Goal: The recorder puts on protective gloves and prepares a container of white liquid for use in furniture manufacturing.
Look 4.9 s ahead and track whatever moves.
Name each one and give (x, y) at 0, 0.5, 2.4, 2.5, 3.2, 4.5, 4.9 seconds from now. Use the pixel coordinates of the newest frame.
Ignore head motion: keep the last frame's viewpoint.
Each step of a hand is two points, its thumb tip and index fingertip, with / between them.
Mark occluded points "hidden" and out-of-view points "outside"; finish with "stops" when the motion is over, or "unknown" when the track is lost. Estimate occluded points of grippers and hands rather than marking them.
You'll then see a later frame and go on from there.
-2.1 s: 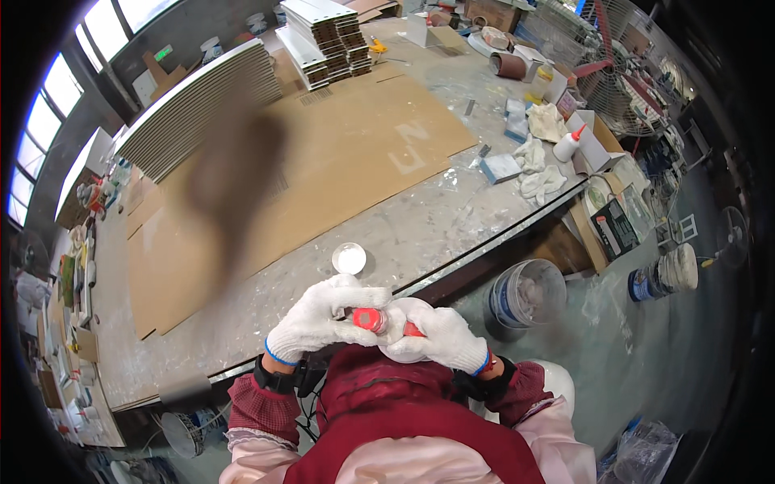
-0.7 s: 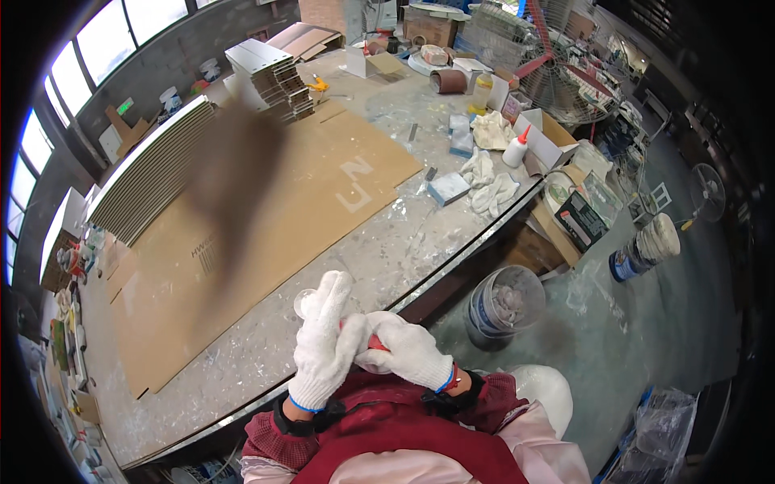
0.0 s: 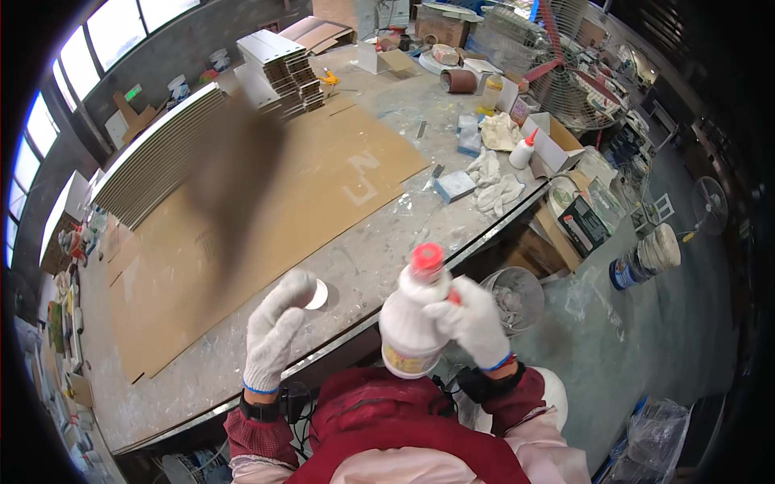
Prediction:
white glue jug with red cap and handle: (414, 319) (413, 213) (411, 203) (409, 203) (413, 207) (410, 220) (410, 203)
left hand: (300, 320)/(294, 273) (402, 281)/(390, 263) (425, 226)/(401, 188) (424, 224)/(400, 186) (424, 230)/(401, 195) (430, 222)/(413, 226) (432, 219)/(418, 230)
right hand: (423, 307)/(427, 298) (417, 203)/(418, 202) (413, 181)/(407, 171) (412, 182)/(407, 171) (403, 189)/(410, 171) (388, 165)/(388, 160) (406, 182)/(408, 170)

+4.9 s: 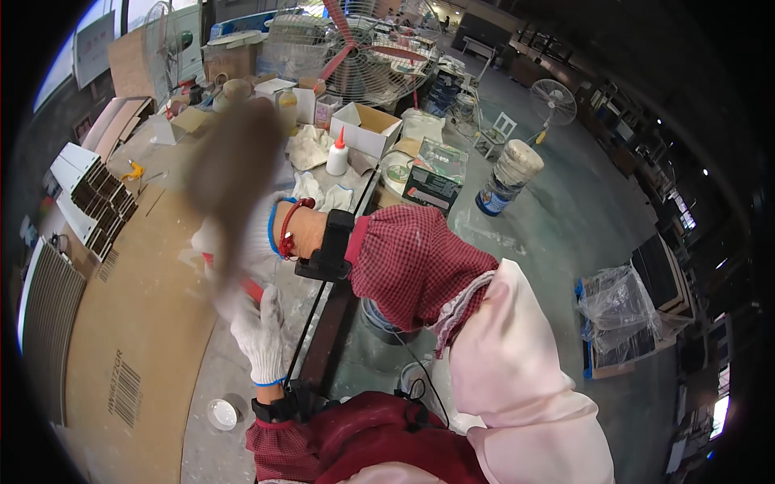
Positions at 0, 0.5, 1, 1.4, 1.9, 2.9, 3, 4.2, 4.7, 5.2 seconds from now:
white glue jug with red cap and handle: (237, 288) (234, 292) (234, 295) (239, 299) (236, 304) (234, 222) (234, 192) (205, 128) (203, 148) hidden
left hand: (267, 289)/(260, 307) (265, 288)/(258, 300) (265, 290)/(257, 300) (262, 288)/(254, 294) (267, 324)/(241, 307) outside outside outside outside outside
right hand: (221, 273)/(217, 256) (215, 271)/(208, 254) (219, 272)/(220, 252) (216, 268)/(215, 247) (246, 289)/(256, 242) (258, 179)/(263, 187) (258, 149)/(262, 158) (194, 131)/(193, 113) (244, 398)/(202, 421) (234, 394)/(204, 413)

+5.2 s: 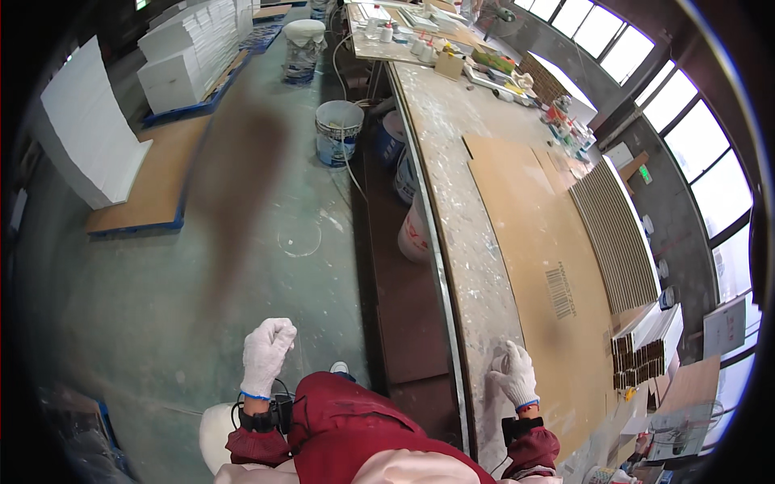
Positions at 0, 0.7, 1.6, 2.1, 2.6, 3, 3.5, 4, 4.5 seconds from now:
small cup of white liquid: (500, 361) (444, 255) (322, 100) (314, 71) (316, 45) (328, 29) (367, 24) (384, 31) (390, 36)
left hand: (289, 327)/(287, 328) (254, 266)/(250, 268) (176, 227)/(172, 234) (223, 104)/(221, 108) (227, 97)/(226, 100) (246, 68)/(244, 69) (266, 60)/(263, 60) (295, 48)/(292, 49) (311, 45)/(309, 47)
right hand: (491, 374)/(507, 344) (439, 270)/(446, 234) (322, 113)/(325, 98) (310, 81)/(317, 72) (312, 53)/(319, 47) (325, 35)/(335, 30) (363, 29)/(374, 26) (380, 36)/(391, 33) (388, 42)/(399, 39)

